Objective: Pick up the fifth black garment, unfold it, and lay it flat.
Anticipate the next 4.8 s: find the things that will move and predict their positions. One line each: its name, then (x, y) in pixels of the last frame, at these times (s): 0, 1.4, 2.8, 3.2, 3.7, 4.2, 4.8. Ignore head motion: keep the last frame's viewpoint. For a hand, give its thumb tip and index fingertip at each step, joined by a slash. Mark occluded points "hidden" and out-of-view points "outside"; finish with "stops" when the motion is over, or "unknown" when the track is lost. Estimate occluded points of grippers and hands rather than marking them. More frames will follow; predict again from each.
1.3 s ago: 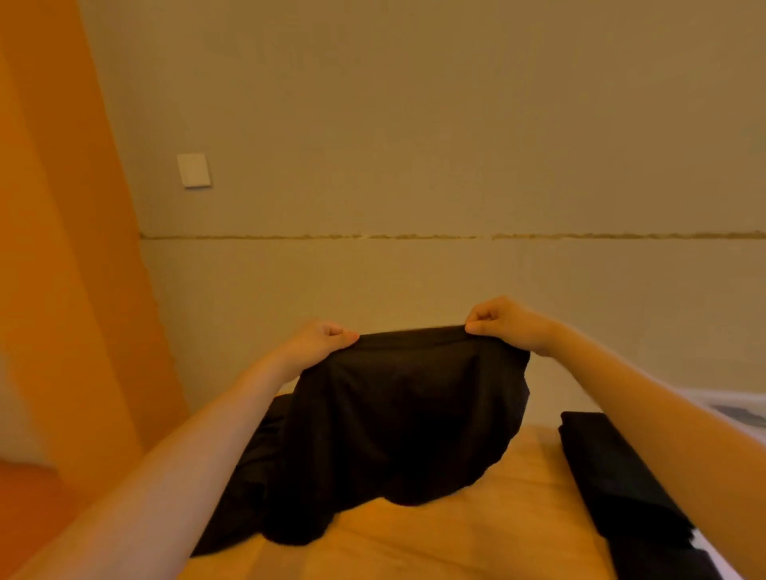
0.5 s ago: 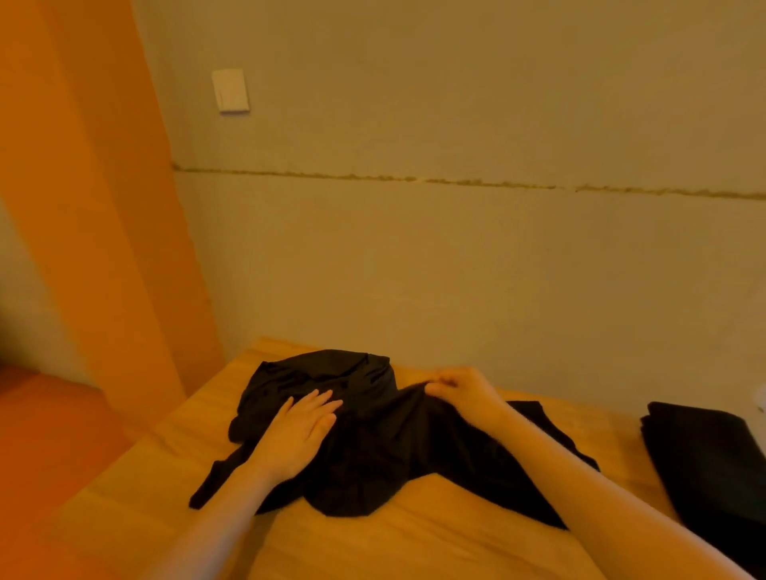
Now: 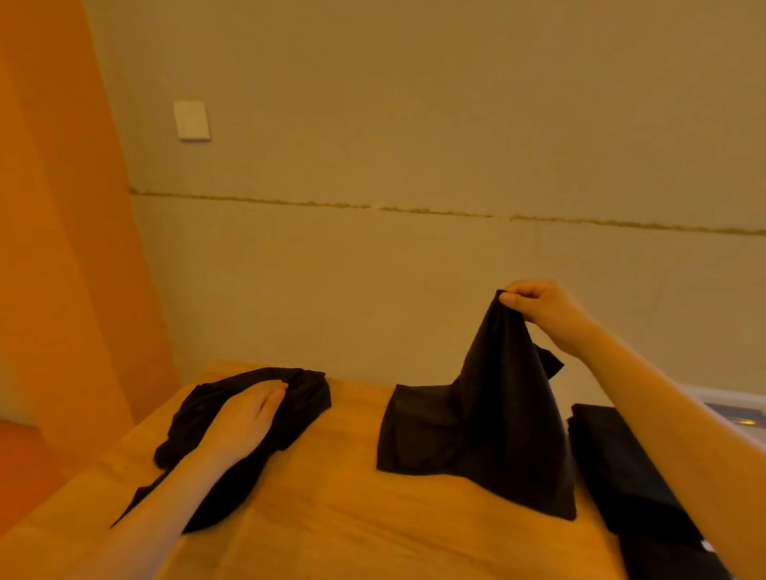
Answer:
thin black shirt: (497, 425) (507, 365) (502, 338) (513, 334) (530, 344) (548, 243) (530, 279)
left hand: (282, 388)/(289, 380) (444, 230)/(455, 243) (471, 176)/(474, 188) (525, 207)/(529, 221) (487, 242)/(471, 268) (378, 45)/(383, 75) (371, 82)/(378, 94)
right hand: (499, 295)/(493, 305) (621, 213)/(597, 212) (522, 195)/(531, 206) (541, 156)/(543, 175) (661, 125)/(651, 146) outside/(761, 12) (746, 33)/(712, 65)

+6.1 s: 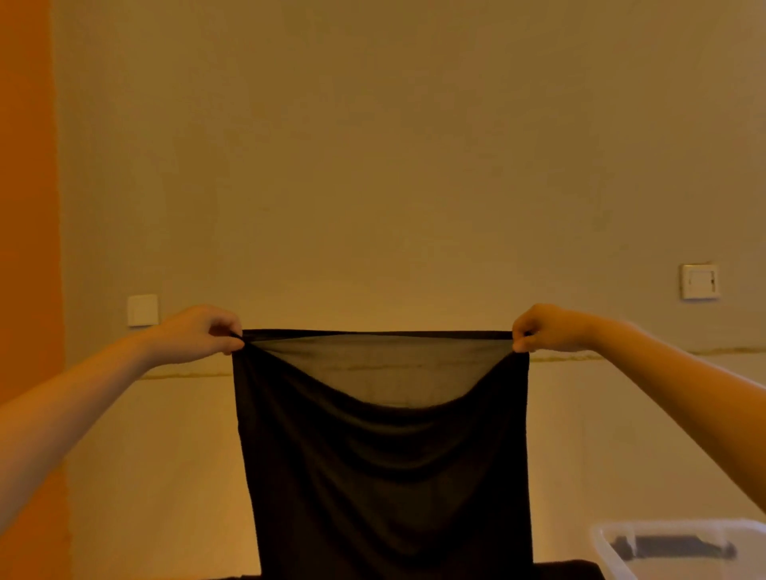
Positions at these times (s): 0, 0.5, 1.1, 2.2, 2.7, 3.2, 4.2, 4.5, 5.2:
thin black shirt: (389, 478) (376, 459) (397, 444) (426, 473) (429, 457) (441, 465) (394, 419) (414, 407) (423, 415)
left hand: (241, 344)/(238, 354) (220, 312)/(220, 316) (234, 308)/(243, 318) (278, 360)/(299, 358) (290, 310)/(298, 318) (312, 322)/(311, 337) (258, 233)/(257, 239) (264, 229)/(263, 237) (266, 250)/(274, 257)
right hand: (513, 348)/(524, 355) (508, 316)/(531, 311) (545, 241)/(528, 250) (543, 291)/(538, 294) (548, 285)/(543, 292) (556, 293)/(550, 301) (534, 254)/(537, 257) (547, 225)/(544, 227) (574, 231)/(570, 239)

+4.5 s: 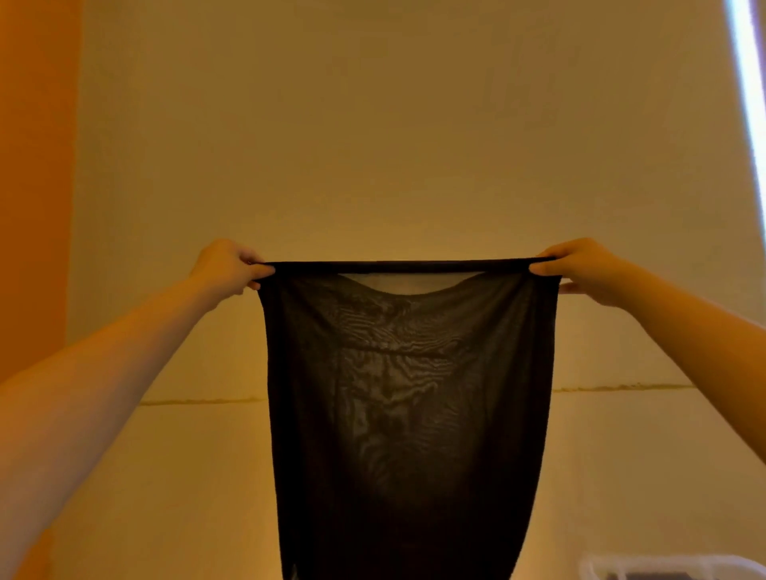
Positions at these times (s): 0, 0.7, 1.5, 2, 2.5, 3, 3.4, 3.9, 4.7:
thin black shirt: (407, 437) (415, 445) (411, 423) (418, 427) (412, 403) (382, 420) (396, 348) (391, 473) outside
left hand: (271, 267)/(270, 274) (272, 286)/(279, 293) (248, 235)/(253, 240) (225, 243)/(222, 249) (194, 198)/(202, 203) (259, 319)/(263, 321) (255, 234)/(258, 230) (217, 408)/(232, 405) outside
right hand: (529, 268)/(525, 269) (553, 274)/(550, 280) (572, 239)/(570, 241) (596, 204)/(592, 203) (598, 176)/(598, 177) (502, 312)/(503, 316) (519, 219)/(521, 217) (559, 383)/(550, 387) outside

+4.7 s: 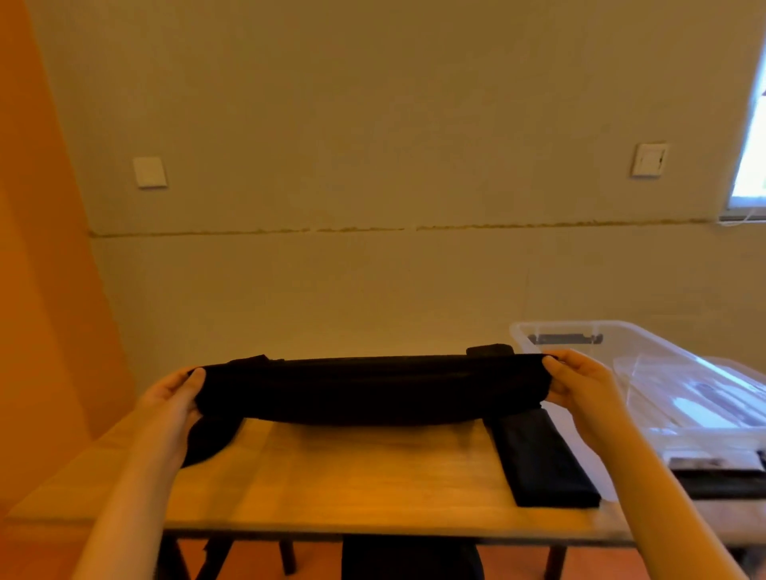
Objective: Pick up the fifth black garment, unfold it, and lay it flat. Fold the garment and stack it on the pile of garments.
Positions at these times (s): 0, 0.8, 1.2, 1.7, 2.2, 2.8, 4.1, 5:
thin black shirt: (373, 390) (384, 487) (375, 433) (366, 443) (366, 443) (366, 443) (366, 443) (360, 439)
left hand: (205, 369)/(216, 368) (194, 406)/(209, 399) (252, 348)/(260, 350) (334, 386)/(329, 365) (321, 384)/(311, 365) (306, 371)/(299, 357) (285, 447)/(269, 423) (223, 475)/(223, 474)
right hand: (536, 351)/(531, 357) (580, 418)/(546, 390) (486, 337)/(477, 340) (393, 384)/(398, 364) (402, 393)/(414, 373) (386, 392)/(398, 374) (426, 431)/(444, 408) (465, 477)/(468, 460)

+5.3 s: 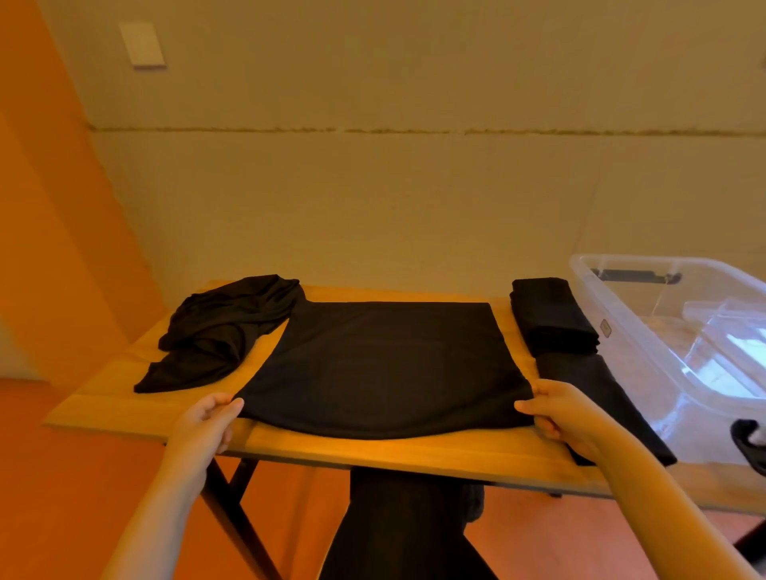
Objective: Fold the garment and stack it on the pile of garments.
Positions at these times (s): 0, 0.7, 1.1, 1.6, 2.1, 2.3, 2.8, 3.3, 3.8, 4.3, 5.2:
thin black shirt: (393, 368) (394, 373) (394, 373) (394, 373) (394, 369) (403, 308) (412, 261) (413, 217) (401, 352) (399, 380) (399, 380)
left hand: (241, 401)/(244, 402) (290, 393)/(281, 367) (305, 403)/(294, 373) (229, 481)/(254, 431) (224, 339)/(244, 341) (234, 204)/(242, 207) (237, 139)/(246, 155) (181, 42)/(186, 47) (292, 251)/(293, 255) (343, 308)/(329, 292) (327, 373)/(315, 343)
right hand: (516, 410)/(530, 408) (479, 401)/(481, 368) (479, 414)/(495, 376) (495, 476)/(503, 427) (554, 355)/(538, 348) (569, 214)/(564, 214) (596, 139)/(577, 146) (639, 72)/(644, 62) (509, 245)/(508, 249) (441, 312)/(449, 297) (455, 380)/(455, 355)

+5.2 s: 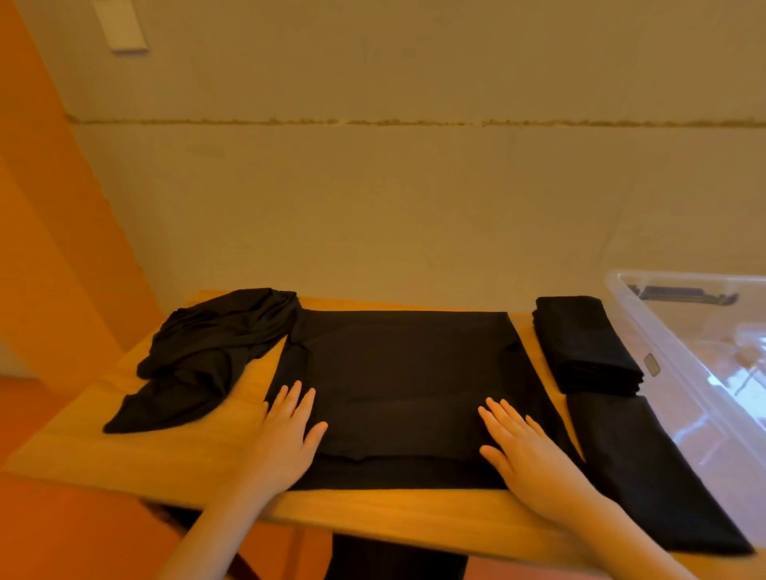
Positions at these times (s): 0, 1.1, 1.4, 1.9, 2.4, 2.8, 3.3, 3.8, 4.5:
thin black shirt: (405, 397) (405, 397) (405, 404) (403, 423) (398, 428) (394, 424) (399, 423) (384, 425) (380, 416)
left hand: (323, 413)/(310, 375) (271, 530)/(303, 509) (269, 489)/(294, 493) (229, 467)/(243, 486) (253, 384)/(262, 382) (282, 364)/(280, 356) (276, 362)/(271, 354) (263, 358)/(263, 363) (322, 383)/(308, 352)
right hand: (474, 436)/(472, 394) outside/(524, 564) (561, 514)/(526, 474) (592, 468)/(585, 472) (556, 373)/(544, 381) (509, 353)/(514, 360) (517, 364)/(517, 365) (506, 357)/(506, 363) (434, 382)/(439, 347)

